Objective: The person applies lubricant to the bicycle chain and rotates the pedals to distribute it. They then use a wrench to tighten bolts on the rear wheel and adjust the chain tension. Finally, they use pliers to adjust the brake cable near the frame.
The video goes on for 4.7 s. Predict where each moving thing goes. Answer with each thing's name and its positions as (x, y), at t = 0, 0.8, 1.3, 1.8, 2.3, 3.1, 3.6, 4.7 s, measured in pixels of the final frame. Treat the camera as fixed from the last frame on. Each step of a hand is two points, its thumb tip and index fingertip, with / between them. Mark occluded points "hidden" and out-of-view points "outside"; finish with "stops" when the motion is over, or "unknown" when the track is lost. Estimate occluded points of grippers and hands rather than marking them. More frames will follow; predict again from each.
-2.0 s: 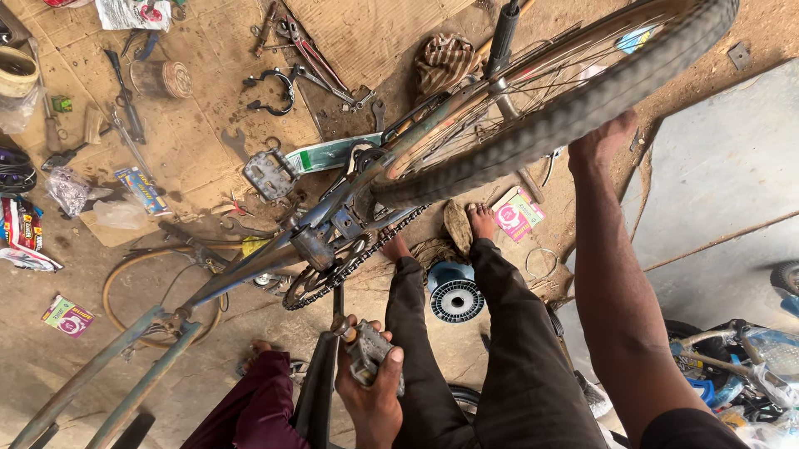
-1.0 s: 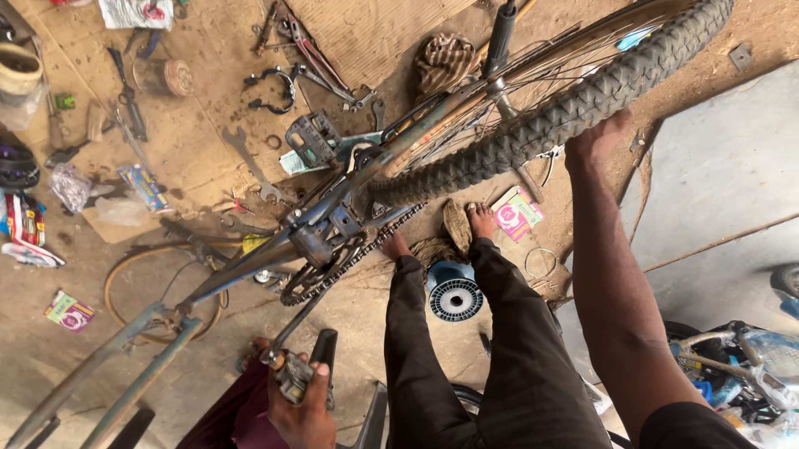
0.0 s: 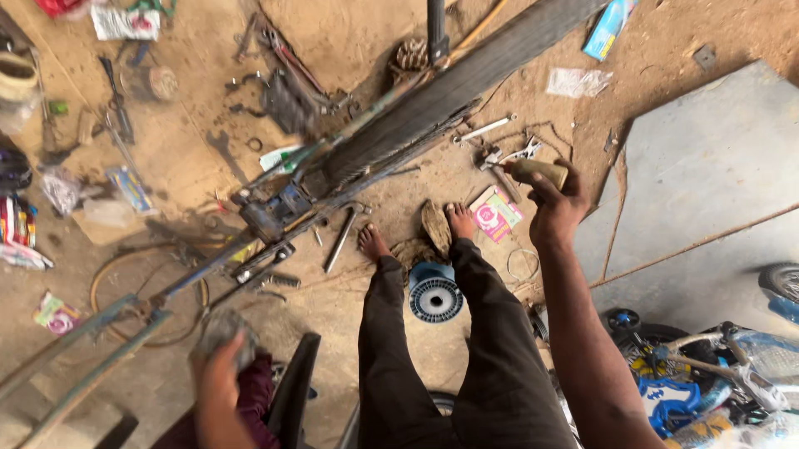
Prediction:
bicycle pedal and crank: (225, 337) (377, 223) (295, 263) (274, 328) (361, 270) (379, 231) (379, 248) (374, 248)
small oil bottle with red nozzle: (537, 173) (529, 170) (529, 198) (525, 196) (518, 195) (549, 94) hidden hidden
left hand: (244, 331)/(230, 321) (394, 225)/(382, 223) (312, 263)/(299, 266) (290, 327)/(297, 315) (379, 283)/(372, 269) (398, 231)/(366, 225) (393, 255)/(373, 244) (391, 257)/(392, 258)
right hand: (536, 175)/(554, 159) (528, 176)/(546, 154) (529, 202)/(546, 184) (526, 201)/(541, 179) (520, 201)/(534, 180) (523, 100)/(549, 74) (528, 83)/(540, 98) (506, 82)/(520, 89)

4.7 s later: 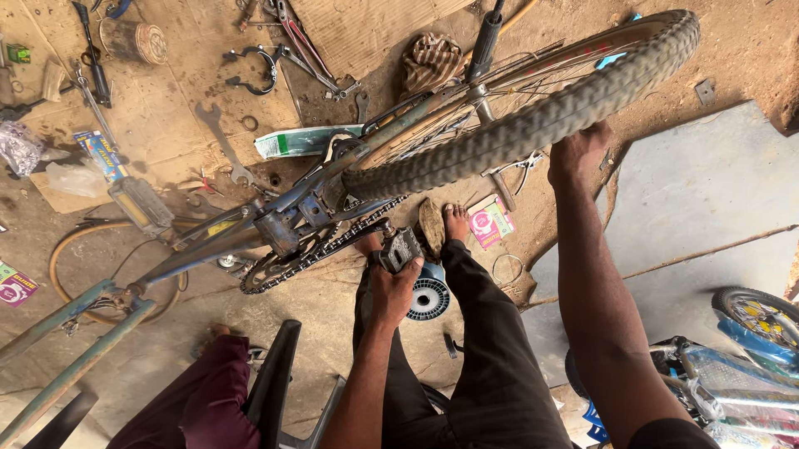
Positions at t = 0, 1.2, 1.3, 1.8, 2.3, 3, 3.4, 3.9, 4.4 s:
bicycle pedal and crank: (399, 249) (327, 259) (383, 225) (370, 286) (339, 308) (315, 324) (369, 272) (396, 233) (396, 237)
small oil bottle with red nozzle: hidden (551, 152) (550, 151) (544, 144) (547, 139) (533, 152) (502, 173) (494, 170) (488, 167)
left hand: (418, 260)/(417, 260) (339, 230)/(341, 244) (397, 225)/(393, 237) (390, 295)/(385, 274) (362, 321)/(359, 312) (338, 327)/(331, 319) (395, 277)/(387, 275) (418, 243)/(412, 245) (418, 252)/(412, 241)
right hand: (561, 99)/(569, 106) (547, 151)/(575, 137) (544, 148)/(577, 133) (534, 146)/(565, 129) (536, 140)/(567, 123) (524, 154)/(551, 140) (500, 177)/(520, 175) (502, 160)/(508, 171) (495, 161)/(498, 171)

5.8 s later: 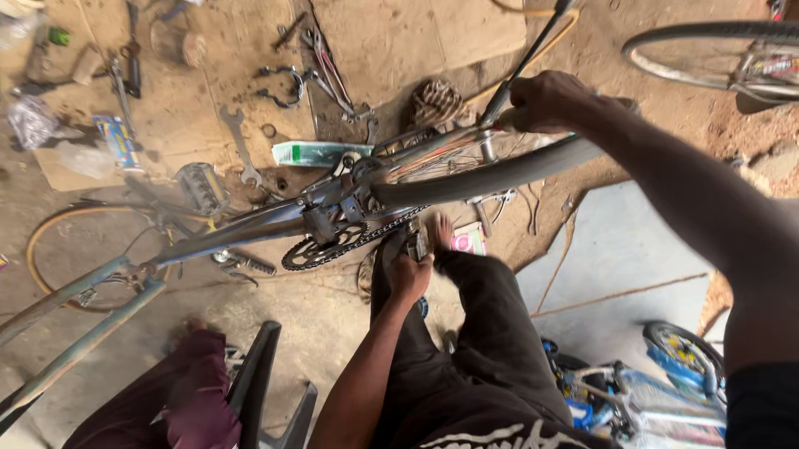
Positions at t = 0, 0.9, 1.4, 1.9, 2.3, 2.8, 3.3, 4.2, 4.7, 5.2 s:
bicycle pedal and crank: (416, 246) (417, 248) (418, 247) (403, 268) (408, 262) (399, 269) (397, 271) (421, 256) stops
small oil bottle with red nozzle: (509, 120) (483, 128) (480, 117) (330, 177) (327, 178) (398, 244) (403, 249) (562, 309) (500, 386) (475, 229)
left hand: (434, 250)/(422, 263) (432, 254)/(421, 242) (436, 253)/(425, 247) (424, 279)/(412, 268) (427, 273)/(412, 262) (421, 278)/(409, 261) (419, 278)/(413, 266) (400, 320)/(383, 305) (389, 369)/(392, 351) (457, 215)/(461, 208)
right hand: (503, 126)/(513, 114) (498, 133)/(481, 124) (489, 123)/(475, 117) (341, 179)/(332, 154) (337, 175)/(331, 154) (404, 242)/(399, 210) (409, 243)/(409, 212) (540, 302)/(556, 287) (484, 388)/(500, 371) (463, 232)/(467, 215)

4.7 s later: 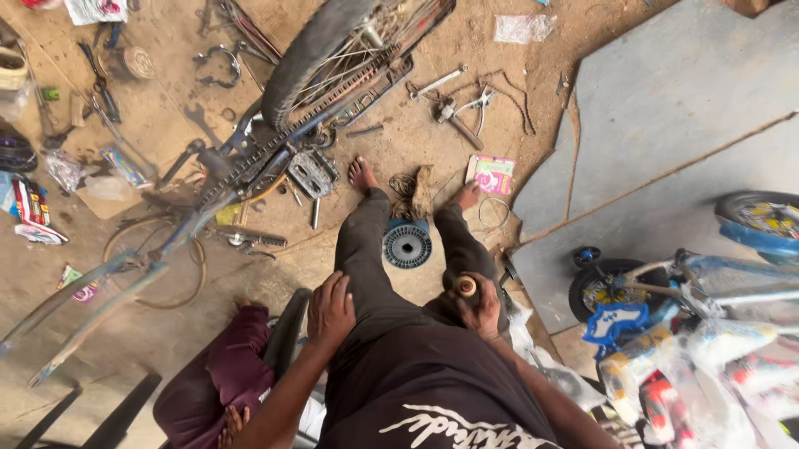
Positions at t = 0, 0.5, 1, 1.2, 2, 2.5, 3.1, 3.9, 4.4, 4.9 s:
small oil bottle with red nozzle: (467, 288) (427, 140) (411, 138) (410, 140) (405, 144) stops
silver ring wrench: (437, 82) (437, 82) (437, 82) (437, 82) (437, 82) (436, 81) (406, 82) (358, 82) (361, 102) (392, 65)
left hand: (348, 294)/(346, 276) (373, 124)/(372, 115) (338, 89)/(328, 82) (342, 88)/(333, 75) (328, 90)/(317, 88) (324, 86)/(303, 66) (327, 73)/(304, 61) (313, 69)/(310, 67) (312, 70)/(310, 73) (308, 78)/(298, 63)
right hand: (455, 294)/(467, 273) (421, 149)/(420, 130) (397, 135)/(403, 126) (389, 121)/(392, 109) (419, 92)/(414, 79) (421, 85)/(417, 76) (407, 51)/(403, 46) (397, 44)/(381, 49) (373, 79)/(359, 106) (395, 74)/(386, 84)

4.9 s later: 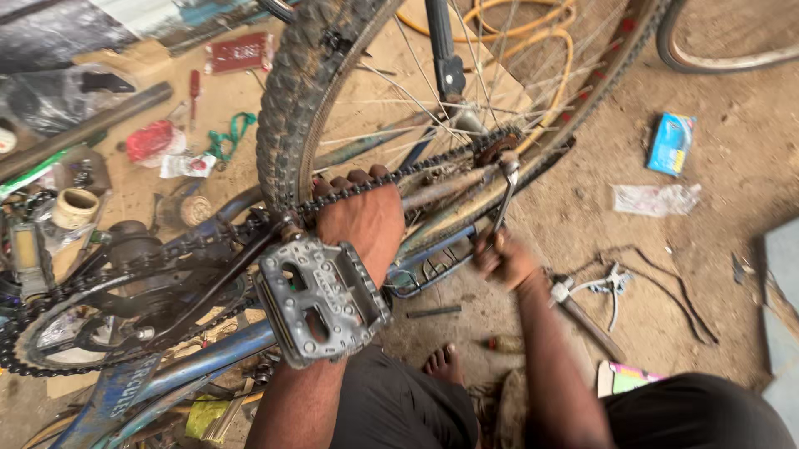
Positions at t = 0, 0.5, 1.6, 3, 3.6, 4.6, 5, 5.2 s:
bicycle pedal and crank: (320, 301) (320, 301) (320, 301) (4, 371) (292, 236) (354, 289) outside (287, 373)
silver ring wrench: (503, 210) (519, 142) (475, 222) (582, 131) stops
left hand: (377, 195)/(368, 176) (391, 192)/(389, 206) (402, 193)/(396, 177) (78, 347)/(12, 380) (365, 327)/(315, 312) (376, 312)/(372, 291) outside (314, 357)/(287, 342)
right hand: (501, 232)/(486, 247) (524, 144)/(520, 134) (526, 199)/(473, 209) (546, 158)/(565, 138) (539, 152)/(559, 127) (544, 149)/(566, 131) stops

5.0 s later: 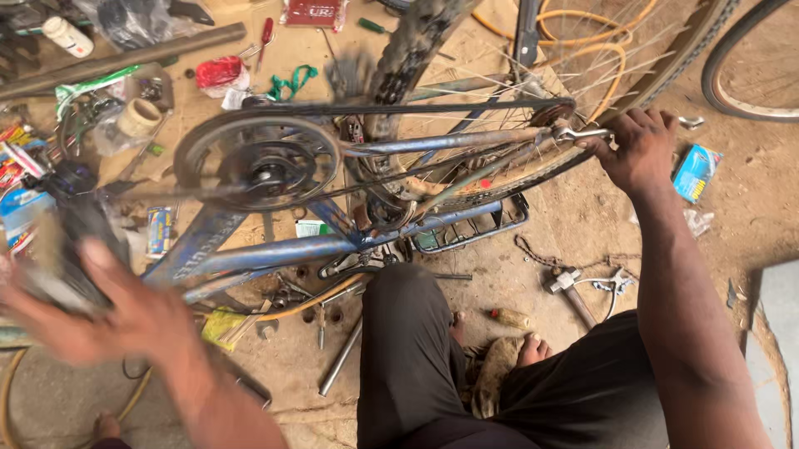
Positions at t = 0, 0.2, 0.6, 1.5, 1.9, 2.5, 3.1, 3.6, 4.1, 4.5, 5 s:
bicycle pedal and crank: (75, 256) (329, 273) (73, 152) (305, 277) (300, 273) stops
silver ring wrench: (624, 128) (626, 129) (626, 127) (625, 128) (619, 130) (616, 136) (513, 181) (514, 180) (600, 166) (518, 167) (562, 194)
left hand: (91, 250)/(7, 262) (354, 266)/(338, 243) (134, 148)/(83, 149) (352, 276)/(310, 244) (441, 147)/(432, 122) (437, 142)/(432, 150) (445, 145)/(439, 155) (444, 145)/(435, 148) (442, 140)/(432, 130) (447, 144)/(442, 158) (447, 142)/(440, 158)
right hand: (584, 141)/(603, 130) (582, 143)/(605, 131) (579, 144)/(604, 130) (576, 143)/(599, 132) (569, 147)/(594, 133) (614, 146)/(592, 150) (556, 162)/(527, 162) (538, 171)/(499, 187) (614, 153)/(627, 135) (483, 214)/(476, 202) (594, 189)/(572, 199)

